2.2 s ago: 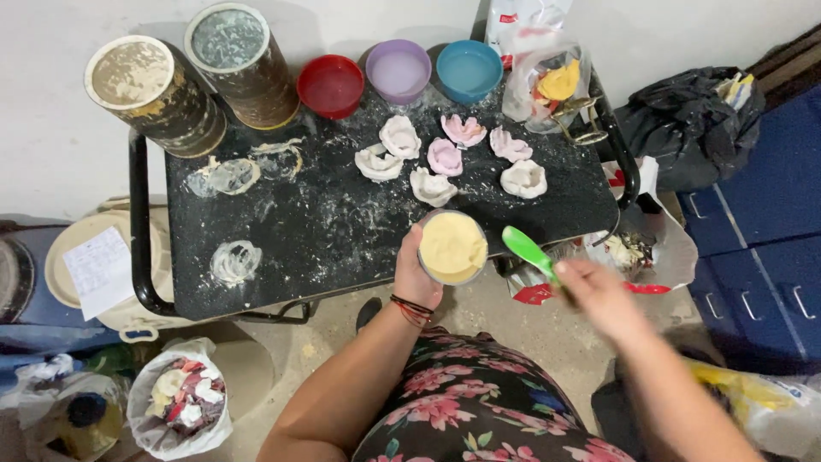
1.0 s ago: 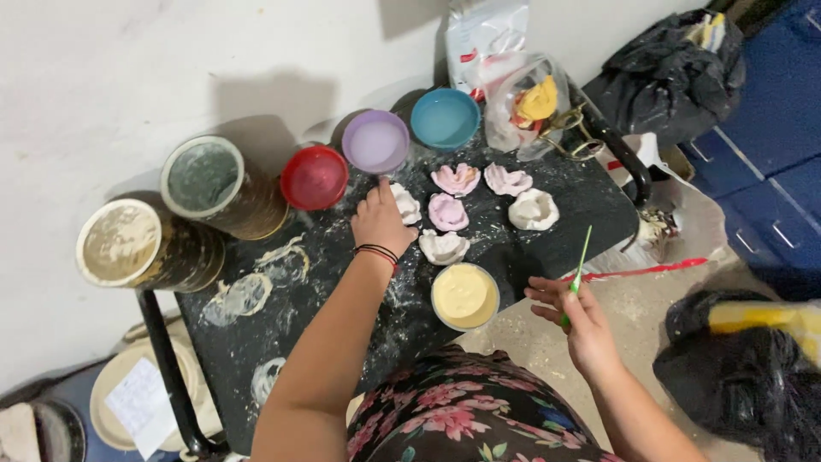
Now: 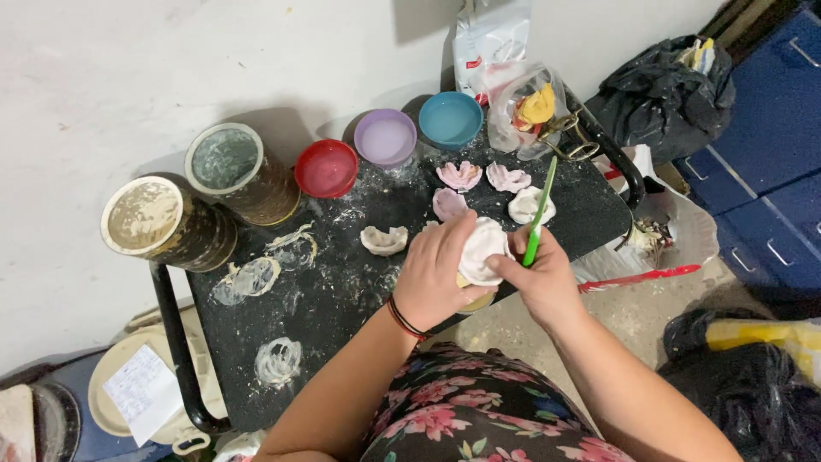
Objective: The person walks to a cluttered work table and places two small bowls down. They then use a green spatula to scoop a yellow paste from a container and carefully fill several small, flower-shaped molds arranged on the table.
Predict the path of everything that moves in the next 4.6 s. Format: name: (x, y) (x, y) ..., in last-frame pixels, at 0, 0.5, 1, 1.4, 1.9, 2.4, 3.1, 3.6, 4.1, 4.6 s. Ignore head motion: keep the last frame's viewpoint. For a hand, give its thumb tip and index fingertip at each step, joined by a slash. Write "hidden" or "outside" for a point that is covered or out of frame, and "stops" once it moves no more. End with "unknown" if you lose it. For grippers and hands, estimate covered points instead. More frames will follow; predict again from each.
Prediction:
green spatula: (540, 214) (517, 211) (509, 280) (500, 293) (515, 272) (519, 298) (510, 277) (496, 271) stops
white flower-shaped mold: (482, 250) (445, 265) (414, 296) (419, 290) (425, 293) (451, 290) (452, 310) (458, 309) (451, 305) (449, 307)
left hand: (492, 284)/(474, 213) (451, 297)/(427, 227) (441, 318)/(394, 277) (441, 304)/(403, 275) (446, 318)/(402, 262) (472, 321)/(428, 257) (472, 330)/(423, 284) (479, 332)/(432, 278) (462, 330)/(431, 272) (459, 328)/(428, 272)
right hand: (491, 263)/(523, 256) (514, 249)/(512, 252) (529, 281)/(528, 271) (521, 286)/(514, 282) (554, 261)/(538, 267) (535, 313)/(537, 299) (512, 280)/(513, 270) (491, 268)/(495, 264) stops

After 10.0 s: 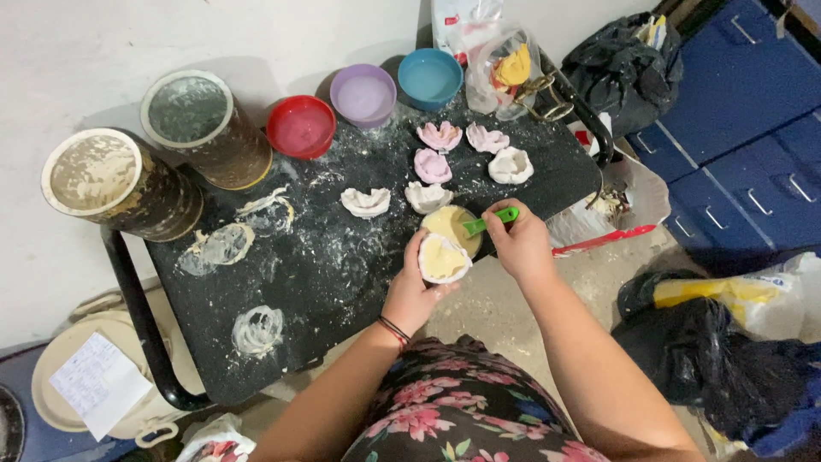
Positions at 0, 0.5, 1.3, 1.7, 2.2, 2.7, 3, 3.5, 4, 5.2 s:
green spatula: (490, 221) (489, 220) (488, 221) (490, 220) (490, 222) (488, 221) (489, 224) (497, 227) (486, 247) (497, 252)
white flower-shaped mold: (444, 259) (444, 261) (445, 261) (444, 259) (442, 260) (440, 258) (441, 260) (409, 252) (408, 244) (428, 239)
left hand: (463, 280)/(425, 227) (463, 282)/(424, 228) (462, 284)/(425, 228) (461, 281)/(423, 227) (460, 282)/(422, 229) (459, 277)/(420, 226) (460, 280)/(421, 228) (436, 276)/(388, 224) (431, 264)/(388, 226) (453, 268)/(408, 211)
right hand: (488, 216)/(491, 214) (486, 219)/(488, 214) (486, 218)/(489, 213) (487, 218)/(490, 214) (488, 219)/(490, 215) (486, 217)/(489, 213) (486, 221)/(488, 217) (495, 232)/(494, 222) (501, 238)/(495, 236) (501, 263)/(504, 250)

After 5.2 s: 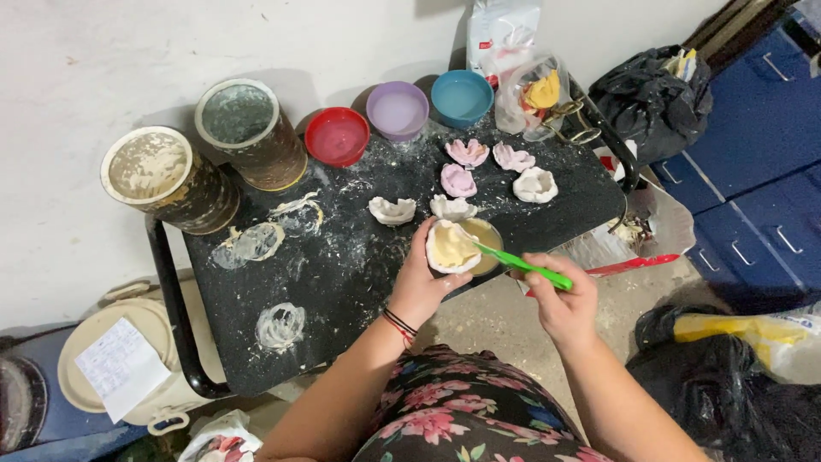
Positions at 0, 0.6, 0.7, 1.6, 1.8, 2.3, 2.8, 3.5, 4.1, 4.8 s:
green spatula: (518, 263) (516, 264) (507, 265) (526, 242) (504, 255) (505, 269) (501, 277) (499, 276) (514, 268) (500, 269)
white flower-shaped mold: (452, 246) (450, 253) (450, 254) (434, 246) (429, 246) (428, 246) (450, 252) (452, 254) (449, 251) (428, 244)
left hand: (474, 276)/(434, 218) (473, 283)/(433, 223) (472, 283)/(433, 224) (455, 275)/(413, 219) (449, 273)/(406, 223) (447, 268)/(404, 224) (470, 283)/(428, 223) (476, 281)/(434, 225) (465, 279)/(425, 221) (451, 264)/(406, 222)
right hand: (522, 275)/(525, 262) (529, 279)/(530, 265) (523, 277)/(521, 265) (537, 252)/(536, 239) (505, 263)/(503, 251) (530, 263)/(517, 261) (501, 296)/(506, 277) (513, 293)/(508, 282) (525, 283)/(526, 269) (514, 269)/(508, 259)

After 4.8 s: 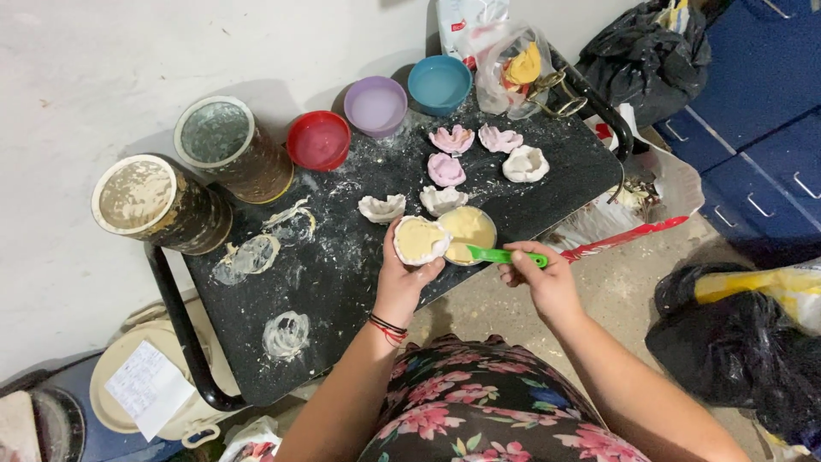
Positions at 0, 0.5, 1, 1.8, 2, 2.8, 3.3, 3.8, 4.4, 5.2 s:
green spatula: (499, 257) (514, 239) (492, 270) (510, 259) (508, 256) (499, 237) stops
white flower-shaped mold: (421, 240) (431, 245) (448, 249) (446, 248) (449, 249) (396, 159) stops
round pink mold: (446, 169) (446, 169) (446, 169) (446, 169) (446, 169) (446, 169) (446, 169) (446, 169) (450, 149) (480, 217)
left hand: (445, 258)/(398, 220) (457, 272)/(407, 221) (473, 277)/(426, 221) (470, 276)/(423, 220) (469, 276)/(425, 218) (414, 179)/(376, 139) (412, 181)/(375, 148) (470, 191)/(438, 150) (465, 173)/(435, 139) (500, 255)/(469, 190)
right hand: (512, 255)/(506, 246) (548, 245)/(538, 233) (502, 288)/(503, 275) (526, 277)/(529, 265) (523, 271)/(524, 256) (526, 237)/(529, 215) (552, 230)/(541, 212) (482, 164)/(480, 145) (457, 162)/(449, 126) (497, 235)/(488, 201)

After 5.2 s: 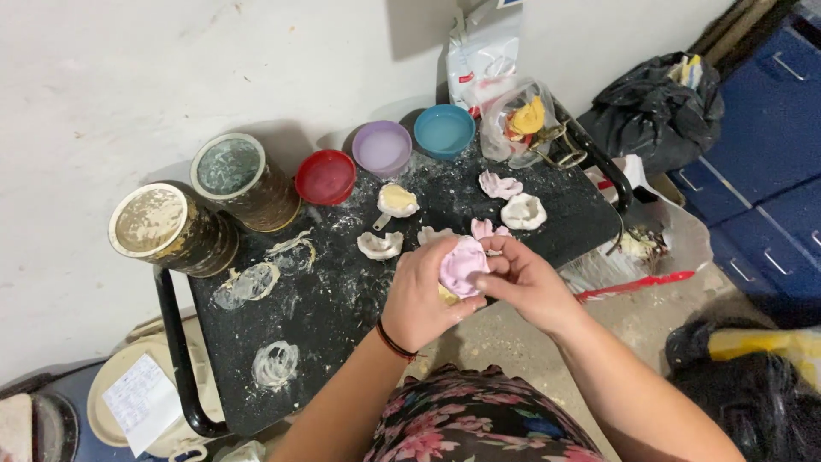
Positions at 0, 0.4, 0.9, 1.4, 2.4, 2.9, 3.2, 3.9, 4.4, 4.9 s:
green spatula: (492, 287) (492, 287) (492, 287) (487, 295) (508, 289) (513, 308) (517, 288) (496, 280) stops
round pink mold: (463, 266) (464, 303) (397, 304) (418, 297) (436, 287) (449, 293) (442, 298) (444, 306) stops
left hand: (481, 304)/(454, 238) (474, 338)/(461, 261) (416, 338)/(381, 273) (435, 312)/(414, 282) (459, 317)/(423, 259) (469, 326)/(435, 264) (459, 326)/(426, 272) (463, 329)/(430, 282) stops
right hand: (479, 284)/(474, 249) (475, 314)/(469, 276) (491, 308)/(500, 275) (484, 303)/(482, 291) (522, 301)/(526, 286) (521, 320)/(528, 309) (528, 301)/(528, 288) (496, 276)/(499, 272) stops

